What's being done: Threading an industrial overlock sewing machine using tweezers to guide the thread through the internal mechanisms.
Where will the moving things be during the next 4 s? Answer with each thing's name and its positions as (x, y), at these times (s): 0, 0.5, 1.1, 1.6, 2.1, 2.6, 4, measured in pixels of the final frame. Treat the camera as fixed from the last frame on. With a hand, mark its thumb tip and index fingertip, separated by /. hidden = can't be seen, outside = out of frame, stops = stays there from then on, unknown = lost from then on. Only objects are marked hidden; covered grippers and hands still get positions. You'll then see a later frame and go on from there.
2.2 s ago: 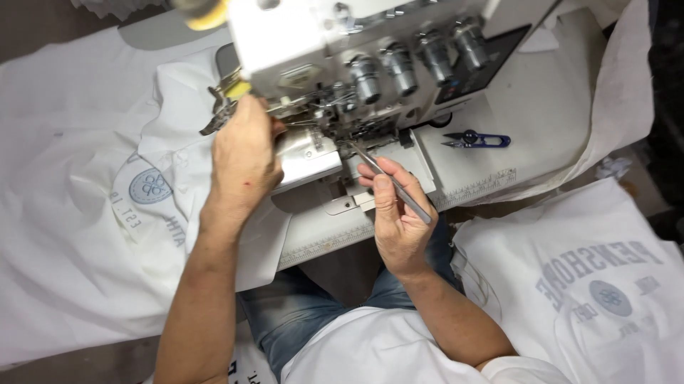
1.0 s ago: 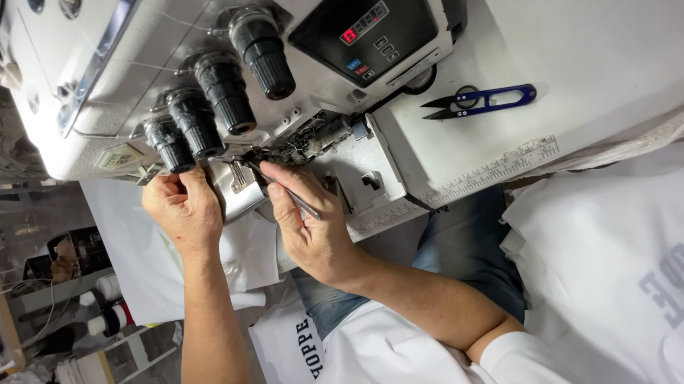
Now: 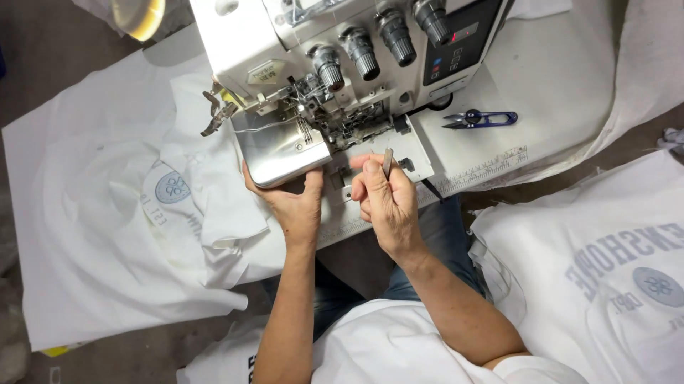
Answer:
metal tweezers: (386, 166) (359, 203) (250, 197) (260, 148) (272, 142) (276, 142) (254, 163)
hinged steel cloth plate: (276, 147) (188, 118) stops
white sewing thread: hidden hidden (277, 121) (277, 121) (277, 121) (281, 127) (269, 155)
left hand: (321, 166)/(243, 159) (211, 174)/(151, 173) (252, 194)/(268, 181) (258, 158)/(260, 136) (271, 148)/(267, 133) (279, 144)/(275, 132) (253, 169)/(248, 162)
right hand: (374, 163)/(354, 167) (367, 169)/(342, 184) (275, 245)/(264, 223) (316, 204)/(309, 197) (319, 205)/(312, 200) stops

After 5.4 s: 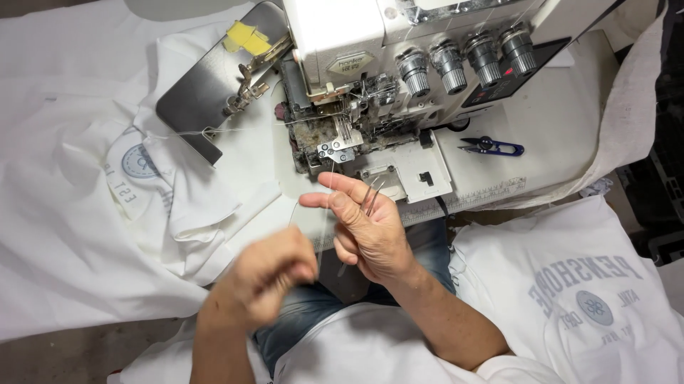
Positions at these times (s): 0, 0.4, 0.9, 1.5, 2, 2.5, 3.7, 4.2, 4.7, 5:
metal tweezers: (367, 203) (443, 292) (510, 156) (584, 182) (530, 172) (473, 162) (359, 258) (453, 179) (531, 112) (524, 113)
blue thread snips: (492, 147) (492, 147) (491, 147) (559, 169) (386, 182) (463, 163) (347, 193) (493, 154) (485, 162) (485, 162)
white sewing thread: (326, 213) (381, 259) (328, 158) (328, 163) (337, 189) (373, 157) (333, 162) (310, 142) (301, 125) (298, 122)
left hand: (303, 257)/(309, 267) (364, 240)/(369, 235) (317, 159)/(321, 161) (315, 167)/(321, 168) (323, 190)/(340, 161) (328, 166)/(336, 164) (323, 165)/(331, 167) (301, 143)/(306, 147) (288, 156)/(286, 163) (286, 149)/(287, 145)
right hand: (336, 197)/(322, 181) (410, 290)/(388, 289) (502, 147)/(501, 131) (566, 156)/(557, 160) (347, 182)/(343, 188) (428, 151)/(418, 159) (350, 165)/(334, 200) (506, 158)/(509, 135) (536, 59)/(543, 61) (533, 49)/(550, 63)

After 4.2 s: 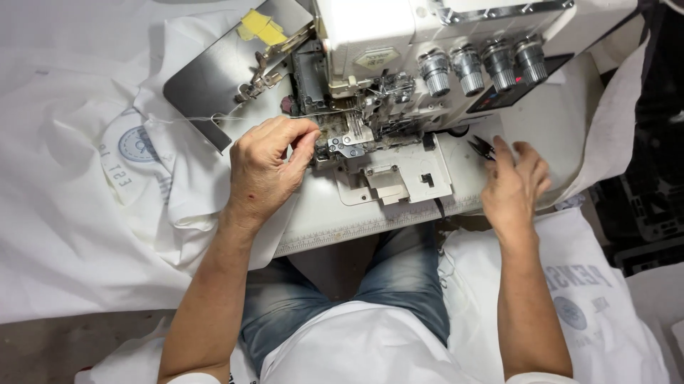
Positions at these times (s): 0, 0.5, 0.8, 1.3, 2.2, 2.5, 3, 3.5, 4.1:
metal tweezers: (453, 177) (525, 120) (517, 121) (521, 117) (529, 109) (563, 178) (328, 182) (377, 185) (402, 203)
white sewing thread: (323, 129) (315, 111) (310, 109) (307, 121) (305, 134) (301, 149) (309, 164) (319, 154) (298, 127)
left hand: (314, 129)/(318, 133) (299, 142)/(297, 149) (296, 135)/(297, 131) (295, 139)/(294, 147) (294, 149)/(299, 150) (289, 152)/(294, 149) (303, 158)/(306, 159) (306, 137)/(317, 136) (269, 131)/(278, 133)
right hand: (500, 161)/(503, 140) (533, 70)/(539, 72) (529, 61)/(544, 75) (530, 62)/(543, 75) (546, 25)/(541, 38) (564, 149)/(571, 123) (320, 197)/(319, 163) (351, 178)/(358, 165) (375, 189)/(370, 188)

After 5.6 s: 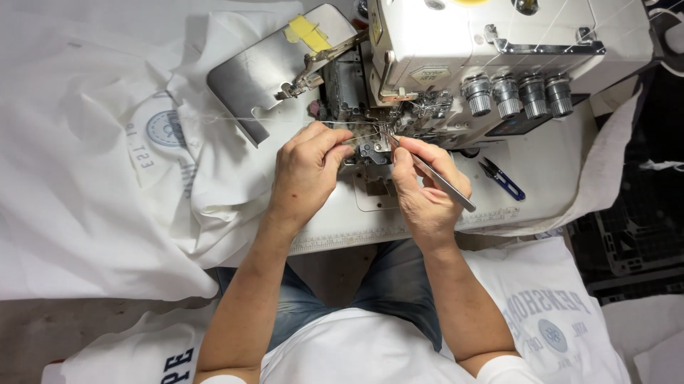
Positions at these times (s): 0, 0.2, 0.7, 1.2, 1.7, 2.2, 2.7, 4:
metal tweezers: (432, 174) (427, 171) (409, 159) (406, 159) (404, 159) (407, 165) (405, 167) (422, 159)
left hand: (351, 146)/(354, 135) (345, 138)/(353, 134) (344, 139)/(357, 126) (344, 141)/(357, 129) (344, 141)/(357, 131) (347, 139)/(358, 132) (346, 139)/(351, 150) (366, 123)/(371, 124)
right hand: (396, 151)/(403, 141) (392, 148)/(398, 139) (385, 141)/(385, 132) (380, 139)/(380, 131) (378, 138)/(377, 129) (376, 144)/(379, 132) (376, 143)/(378, 128) (394, 145)/(398, 134)

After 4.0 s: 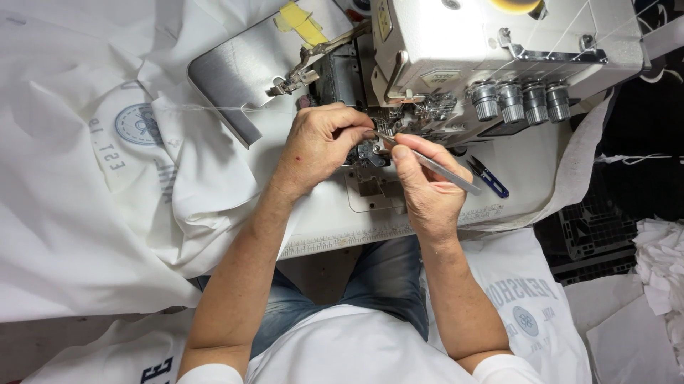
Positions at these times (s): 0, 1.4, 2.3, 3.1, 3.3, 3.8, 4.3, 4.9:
metal tweezers: (430, 163) (424, 138) (427, 159) (431, 157) (430, 157) (432, 165) stops
white sewing thread: (377, 133) (383, 128) (368, 117) (367, 115) (372, 120) (365, 121) (368, 122) (374, 127)
left hand: (370, 124)/(375, 125) (370, 139)/(370, 149) (336, 107)/(341, 118) (354, 128)/(353, 133) (351, 131)/(350, 136) (346, 136)/(346, 140) (341, 124)/(342, 125) (352, 129)/(356, 137)
right hand: (401, 149)/(405, 136) (397, 121)/(388, 129) (402, 130)/(393, 144) (407, 120)/(396, 134) (411, 120)/(399, 134) (411, 125)/(395, 131) (419, 122)/(407, 135) (417, 121)/(406, 136)

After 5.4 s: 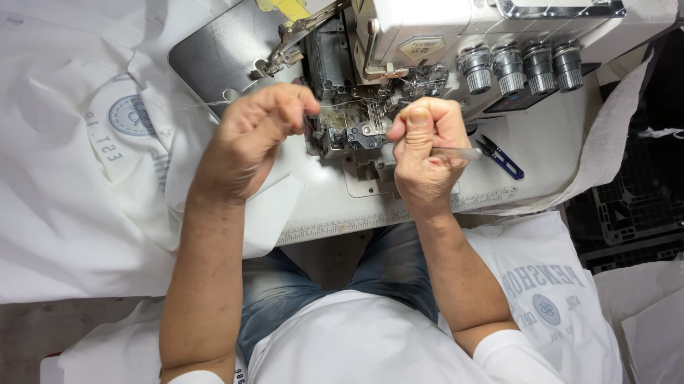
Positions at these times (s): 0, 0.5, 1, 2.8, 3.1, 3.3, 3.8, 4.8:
metal tweezers: (440, 154) (475, 167) (461, 151) hidden hidden hidden (447, 156) (543, 175)
white sewing thread: (344, 103) (328, 104) (318, 103) hidden hidden hidden (374, 163) (399, 149)
left hand: (295, 108)/(301, 125) (266, 160)/(242, 186) (215, 103)/(210, 143) unknown
right hand: (417, 106)/(403, 121) (456, 123)/(430, 140) (436, 106)/(425, 115) unknown

